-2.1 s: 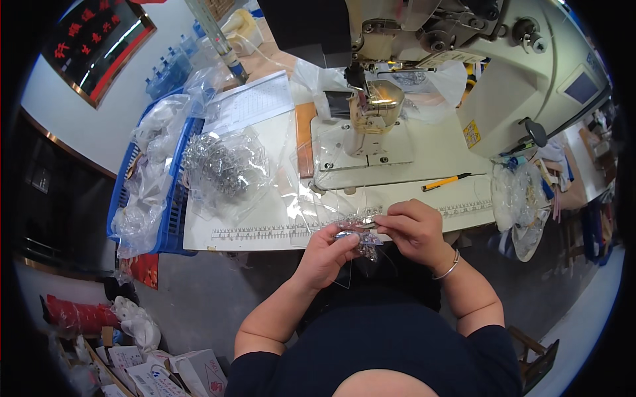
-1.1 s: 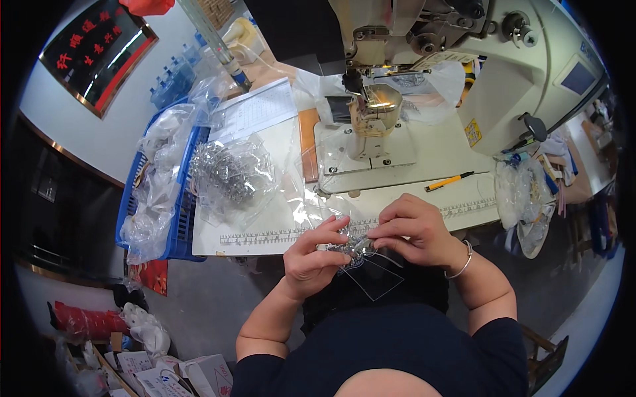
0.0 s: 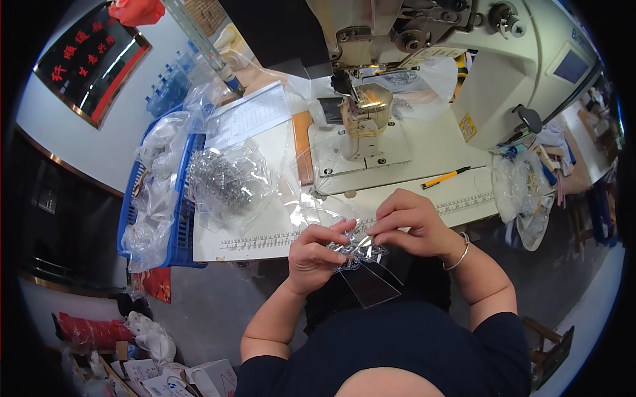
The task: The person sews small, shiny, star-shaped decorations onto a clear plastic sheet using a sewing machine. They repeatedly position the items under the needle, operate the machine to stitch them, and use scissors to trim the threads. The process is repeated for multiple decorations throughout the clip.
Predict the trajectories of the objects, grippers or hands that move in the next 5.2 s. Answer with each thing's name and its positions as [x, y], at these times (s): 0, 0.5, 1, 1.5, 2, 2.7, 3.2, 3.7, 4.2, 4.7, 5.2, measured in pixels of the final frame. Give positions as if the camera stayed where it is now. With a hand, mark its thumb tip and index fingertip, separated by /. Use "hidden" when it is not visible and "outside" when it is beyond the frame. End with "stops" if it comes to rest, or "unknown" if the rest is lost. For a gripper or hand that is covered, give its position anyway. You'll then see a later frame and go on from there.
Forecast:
silver rhinestone decoration sewn on clear plastic: [359, 249] [334, 226] [355, 227] [346, 208] [349, 212] [315, 206] [207, 167] hidden hidden hidden hidden
small metal thread snips: [370, 239] [407, 204] [405, 192] [405, 206] [394, 203] [365, 190] [227, 129] [326, 194] [413, 100] [445, 163] [429, 187]
silver rhinestone decoration: hidden hidden hidden hidden hidden hidden hidden hidden hidden [428, 179] [386, 208]
left hand: [354, 262]/[343, 260] [335, 240]/[329, 213] [331, 228]/[345, 207] [331, 221]/[328, 197] [341, 224]/[337, 209] [288, 228]/[287, 205] [202, 195]/[191, 196] [227, 172]/[200, 150] [334, 207]/[320, 175] [414, 183]/[418, 168] [395, 212]/[384, 190]
right hand: [379, 245]/[375, 233] [412, 205]/[385, 191] [397, 212]/[393, 202] [412, 192]/[386, 194] [369, 217]/[366, 204] [336, 211]/[337, 196] [211, 154]/[227, 136] [311, 199]/[313, 192] [417, 103]/[415, 95] [428, 166]/[428, 162] [402, 204]/[405, 188]

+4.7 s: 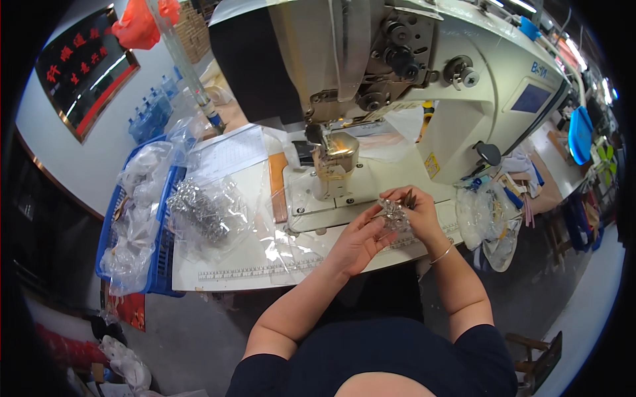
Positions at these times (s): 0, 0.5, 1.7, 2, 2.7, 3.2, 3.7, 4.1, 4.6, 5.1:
small metal thread snips: [408, 200] [393, 223] hidden hidden [396, 222] [298, 248] [325, 241] [350, 234] [384, 224] [371, 231]
silver rhinestone decoration: [393, 215] [353, 243] [364, 257] [364, 251] [375, 236] [295, 264] [520, 279] [509, 264] [369, 252] [350, 258]
clear plastic strip: hidden hidden hidden hidden [292, 250] [287, 258] [487, 251] [475, 267] [365, 262] [346, 274]
thin clear protective film: hidden hidden hidden hidden hidden [281, 255] [480, 225] [398, 279] [101, 253] hidden
left hand: [378, 220]/[384, 206] [362, 247]/[352, 227] [281, 242]/[263, 235] [280, 243]/[265, 235] [277, 243]/[275, 242] [271, 252]/[268, 246] [291, 257]/[283, 243] [345, 297]/[357, 300] [115, 226]/[98, 218] [332, 281]/[339, 252]
right hand: [393, 204]/[392, 201] [368, 240]/[371, 225] [374, 260]/[365, 253] [371, 251]/[371, 245] [377, 227]/[373, 229] [289, 256]/[287, 250] [504, 283]/[508, 270] [498, 252]/[494, 256] [367, 238]/[365, 233] [349, 246]/[339, 218]

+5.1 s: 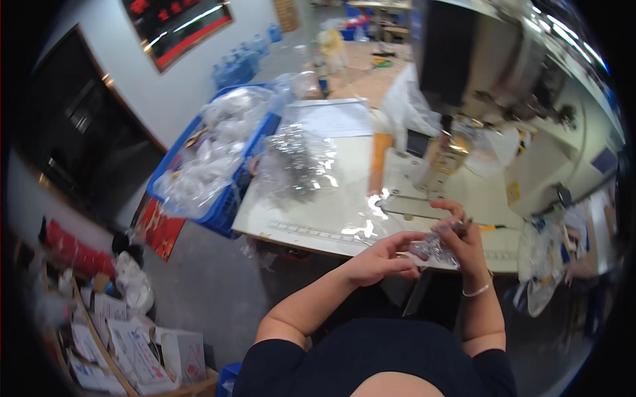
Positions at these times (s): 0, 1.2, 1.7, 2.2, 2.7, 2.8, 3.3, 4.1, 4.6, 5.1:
small metal thread snips: [463, 226] [451, 222] [451, 227] [450, 227] [452, 228] [451, 229] [453, 232] [447, 230] [447, 232] [442, 239]
silver rhinestone decoration: [435, 246] [426, 235] [425, 232] [425, 234] [426, 235] [425, 235] [426, 237] [420, 236] [417, 236] [416, 240]
clear plastic strip: [427, 260] [419, 245] [419, 247] [420, 250] [422, 252] [421, 252] [424, 254] [419, 250] [413, 247] [409, 247]
left hand: [412, 263]/[424, 239] [415, 232]/[413, 231] [416, 231]/[415, 233] [418, 229]/[414, 233] [420, 232]/[416, 235] [420, 232]/[416, 235] [419, 234]/[414, 235] [412, 238]/[412, 225] [414, 235]/[415, 222] [419, 241]/[422, 225]
right hand: [441, 233]/[438, 206] [441, 218]/[430, 226] [438, 221]/[427, 228] [437, 222]/[427, 227] [439, 221]/[429, 229] [439, 222]/[429, 229] [431, 232]/[433, 239] [425, 233]/[427, 238] [426, 235]/[425, 235] [438, 241]/[439, 230]

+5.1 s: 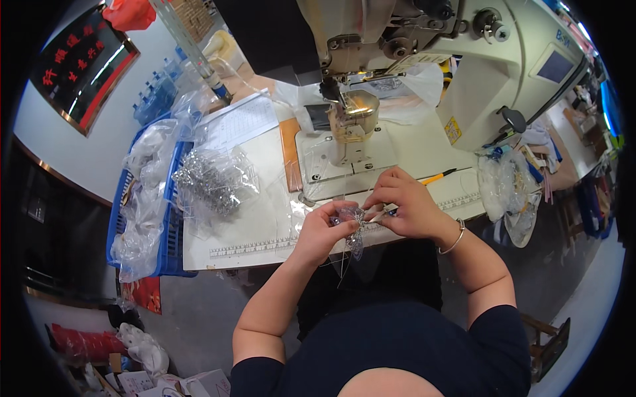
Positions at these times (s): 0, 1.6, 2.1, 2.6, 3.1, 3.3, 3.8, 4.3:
small metal thread snips: [380, 214] [380, 116] [382, 109] [381, 112] [382, 112] [396, 135] [371, 201] hidden
silver rhinestone decoration: [353, 224] [340, 125] [341, 120] [340, 120] [341, 120] [343, 137] [353, 207] [362, 221]
clear plastic strip: [348, 234] [328, 140] [327, 137] [327, 138] [328, 137] [332, 152] [349, 219] [359, 231]
left hand: [356, 224]/[356, 204] [322, 112]/[326, 109] [323, 110]/[324, 109] [319, 107]/[324, 106] [321, 108]/[321, 110] [328, 144]/[328, 145] [350, 217]/[348, 216] [335, 226]/[348, 219]
right hand: [377, 217]/[372, 206] [361, 116]/[365, 111] [362, 109]/[369, 109] [364, 112]/[367, 107] [363, 112]/[368, 110] [382, 130]/[383, 124] [379, 211]/[382, 190] [485, 249]/[499, 227]

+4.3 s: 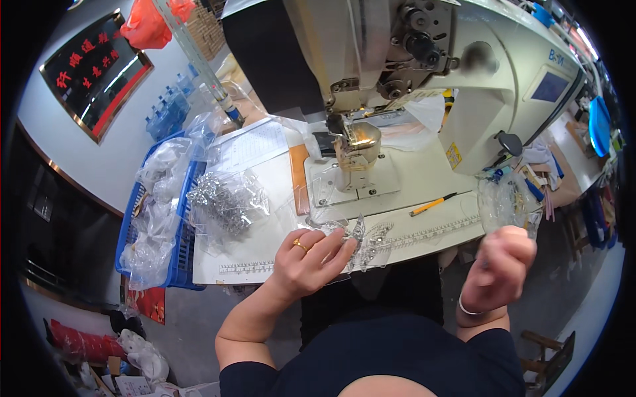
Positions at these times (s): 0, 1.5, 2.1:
small metal thread snips: hidden [394, 237] [407, 207]
silver rhinestone decoration: [362, 243] [361, 247] [350, 234]
clear plastic strip: [359, 253] [342, 243] [338, 222]
left hand: [338, 248]/[349, 242] [330, 231]/[307, 210] [346, 246]/[337, 224]
right hand: [469, 269]/[483, 249] [380, 255]/[376, 239] [391, 224]/[384, 207]

